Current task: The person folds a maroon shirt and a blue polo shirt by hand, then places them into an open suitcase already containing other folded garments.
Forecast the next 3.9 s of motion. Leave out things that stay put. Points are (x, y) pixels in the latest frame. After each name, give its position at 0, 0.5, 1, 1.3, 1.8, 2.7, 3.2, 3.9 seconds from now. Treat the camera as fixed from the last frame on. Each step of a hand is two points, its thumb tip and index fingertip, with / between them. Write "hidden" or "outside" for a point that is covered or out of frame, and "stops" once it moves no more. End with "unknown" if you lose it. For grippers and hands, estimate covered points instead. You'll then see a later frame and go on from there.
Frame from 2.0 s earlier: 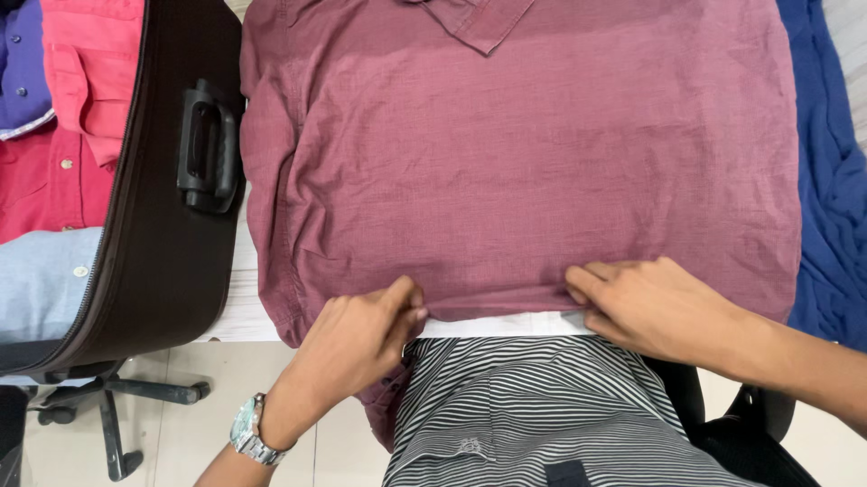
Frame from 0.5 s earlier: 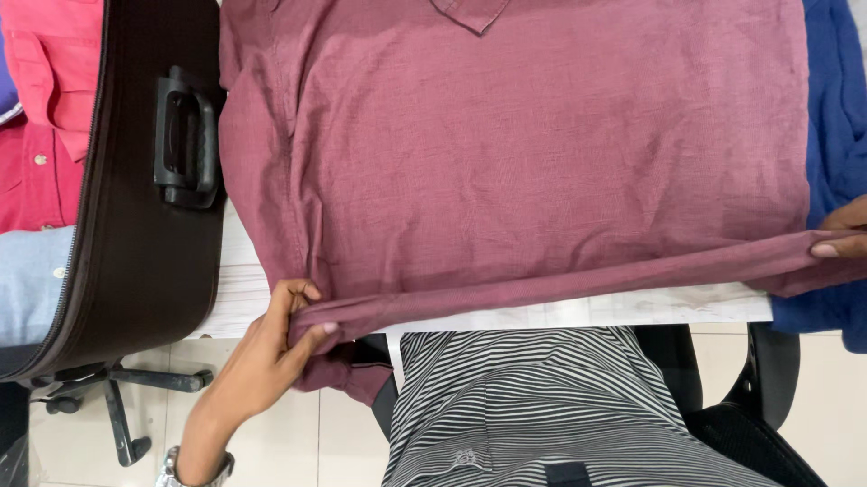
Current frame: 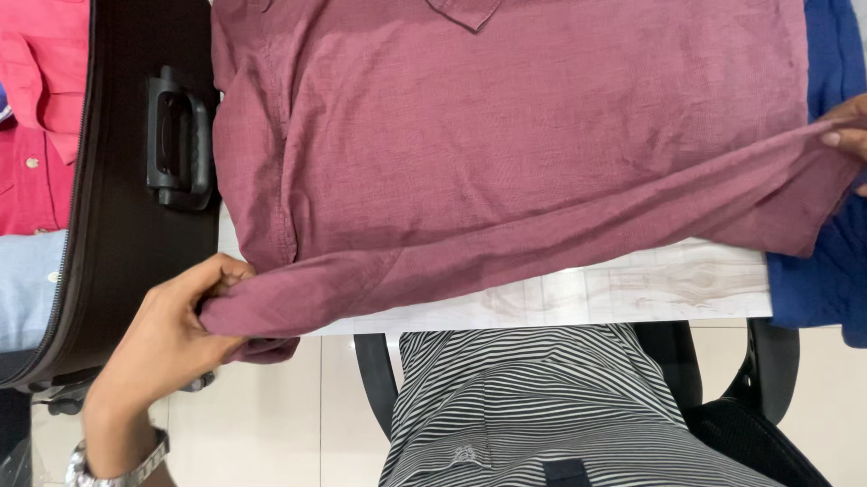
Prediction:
maroon button-up shirt: (522, 142) (522, 108) (511, 102) (513, 90) (519, 89) (511, 82) (518, 97) (511, 108)
left hand: (255, 330)/(256, 290) (272, 181)/(263, 138) (516, 222)/(507, 156) (443, 206)/(424, 138) (503, 219)/(499, 152) (419, 58)/outside outside outside
right hand: (803, 142)/(784, 145) (823, 80)/(828, 60) (518, 217)/(522, 143) (610, 204)/(619, 121) (542, 205)/(545, 128) (629, 24)/(635, 8) outside outside

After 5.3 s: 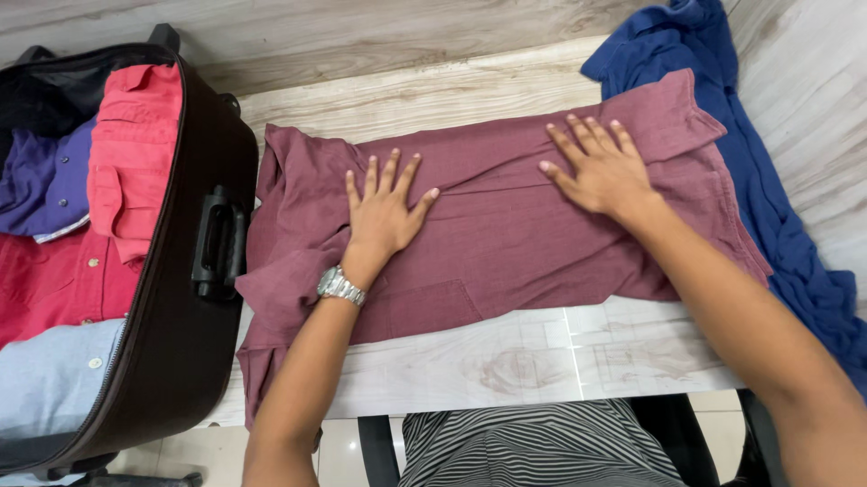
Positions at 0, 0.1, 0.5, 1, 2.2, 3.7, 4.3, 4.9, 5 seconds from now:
left hand: (435, 191)/(415, 152) (418, 199)/(394, 161) (341, 329)/(315, 246) (392, 265)/(374, 251) (376, 225)/(367, 212) (388, 254)/(378, 189) (394, 188)/(389, 181) (346, 178)/(318, 173) (330, 170)/(308, 170)
right hand: (544, 166)/(551, 122) (569, 155)/(580, 111) (494, 193)/(497, 151) (397, 283)/(392, 259) (470, 212)/(475, 200) (520, 156)/(520, 127) (469, 195)/(454, 163) (611, 146)/(605, 126) (620, 155)/(615, 128)

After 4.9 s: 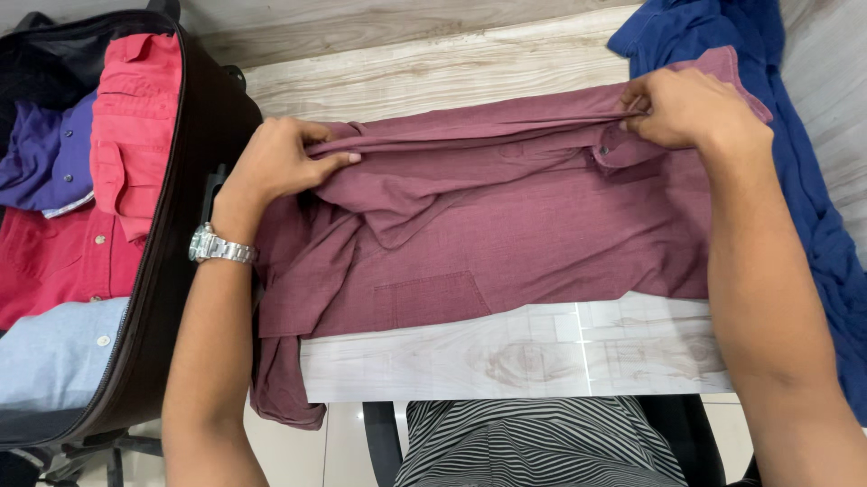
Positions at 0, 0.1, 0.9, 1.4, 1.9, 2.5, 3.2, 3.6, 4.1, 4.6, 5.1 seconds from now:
left hand: (355, 158)/(327, 152) (339, 150)/(317, 150) (337, 118)/(318, 121) (446, 162)/(440, 123) (435, 217)/(404, 147) (411, 205)/(381, 159) (323, 311)/(316, 265) (393, 240)/(387, 210) (399, 287)/(387, 247) (329, 293)/(329, 284) (414, 275)/(420, 230)
right hand: (634, 127)/(628, 105) (642, 136)/(639, 108) (643, 105)/(659, 96) (505, 143)/(517, 111) (545, 194)/(543, 119) (564, 191)/(551, 136) (484, 276)/(453, 237) (399, 338)/(390, 308) (468, 190)/(446, 209) (494, 214)/(484, 208) (490, 209)/(471, 191)

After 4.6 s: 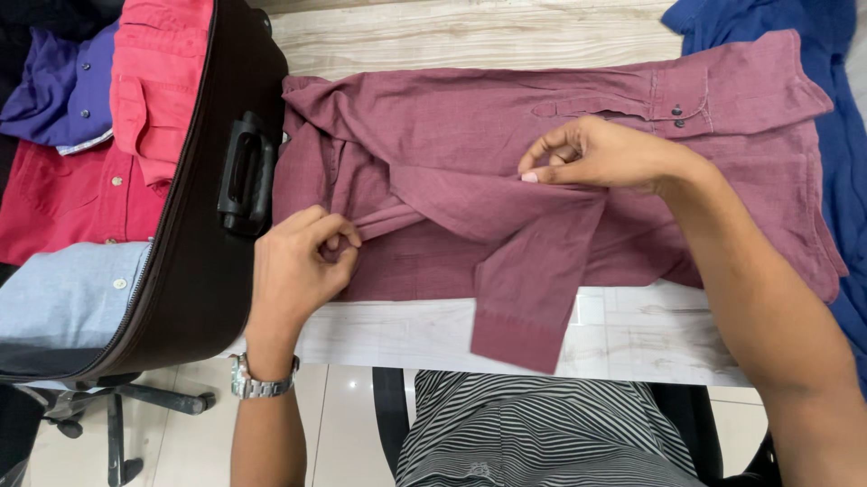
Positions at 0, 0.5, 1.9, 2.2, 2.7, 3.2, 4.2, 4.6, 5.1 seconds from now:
maroon button-up shirt: (542, 187) (554, 187) (552, 180) (545, 176) (543, 174) (483, 173) (468, 157) (492, 155) (494, 149)
left hand: (351, 252)/(352, 242) (441, 240)/(452, 193) (487, 217)/(475, 167) (548, 225)/(547, 164) (732, 270)/(736, 148) (664, 125)/(652, 122) (648, 60)/(631, 9) (784, 82)/(772, 61) (748, 45)/outside
right hand: (530, 184)/(518, 177) (528, 177)/(507, 157) (619, 107)/(633, 76) (609, 193)/(582, 134) (769, 63)/(776, 11) (758, 82)/(759, 102) (681, 12)/outside (777, 88)/(776, 42) (743, 42)/(698, 14)

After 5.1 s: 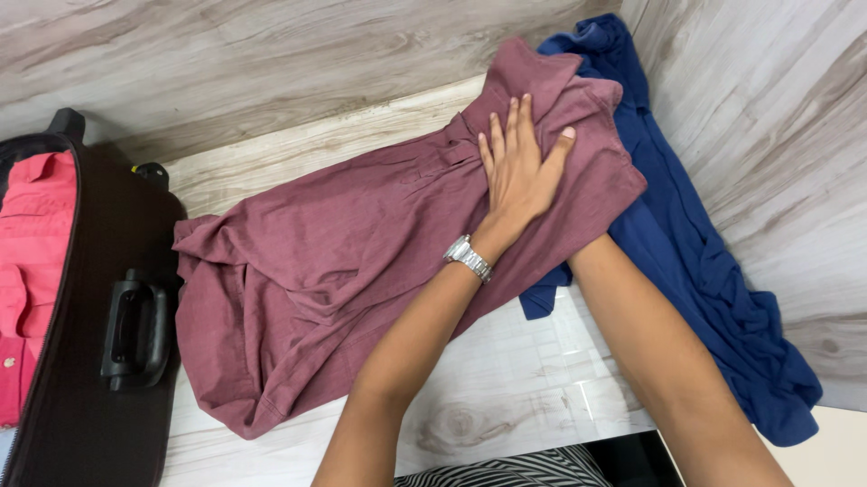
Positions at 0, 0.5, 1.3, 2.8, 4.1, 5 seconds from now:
maroon button-up shirt: (402, 243) (434, 233) (363, 270) (367, 257) (412, 267) (421, 317)
left hand: (569, 135)/(523, 94) (502, 111)/(508, 73) (106, 296)/(113, 253) (366, 276)/(337, 239) (368, 294)/(332, 241) (328, 340)/(322, 302)
right hand: (574, 126)/(537, 110) (609, 126)/(572, 88) (287, 304)/(253, 275) (405, 255)/(407, 198) (468, 257)/(455, 199) (490, 256)/(477, 224)

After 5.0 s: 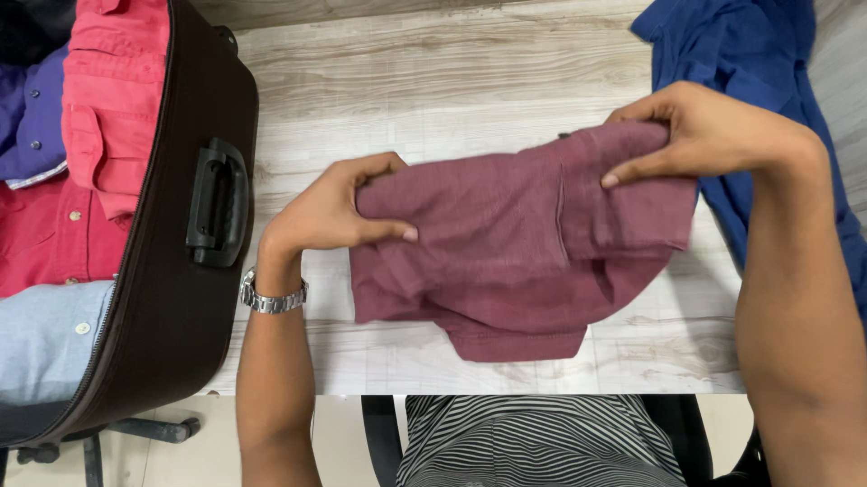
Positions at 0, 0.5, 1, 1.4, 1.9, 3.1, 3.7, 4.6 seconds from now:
maroon button-up shirt: (518, 237) (479, 103) (480, 102) (479, 105) (488, 130) (323, 163) outside (62, 269)
left hand: (418, 241)/(415, 200) (365, 151)/(395, 132) (476, 163)/(481, 108) (400, 133)/(363, 97) (409, 129)/(372, 107) (288, 266)/(203, 141) outside (68, 249)/(22, 187)
right hand: (608, 184)/(596, 146) (588, 141)/(570, 111) (498, 139)/(506, 76) (546, 103)/(562, 58) (566, 82)/(582, 84) (423, 77)/(409, 40) (9, 232)/(17, 154) (99, 297)/(88, 210)

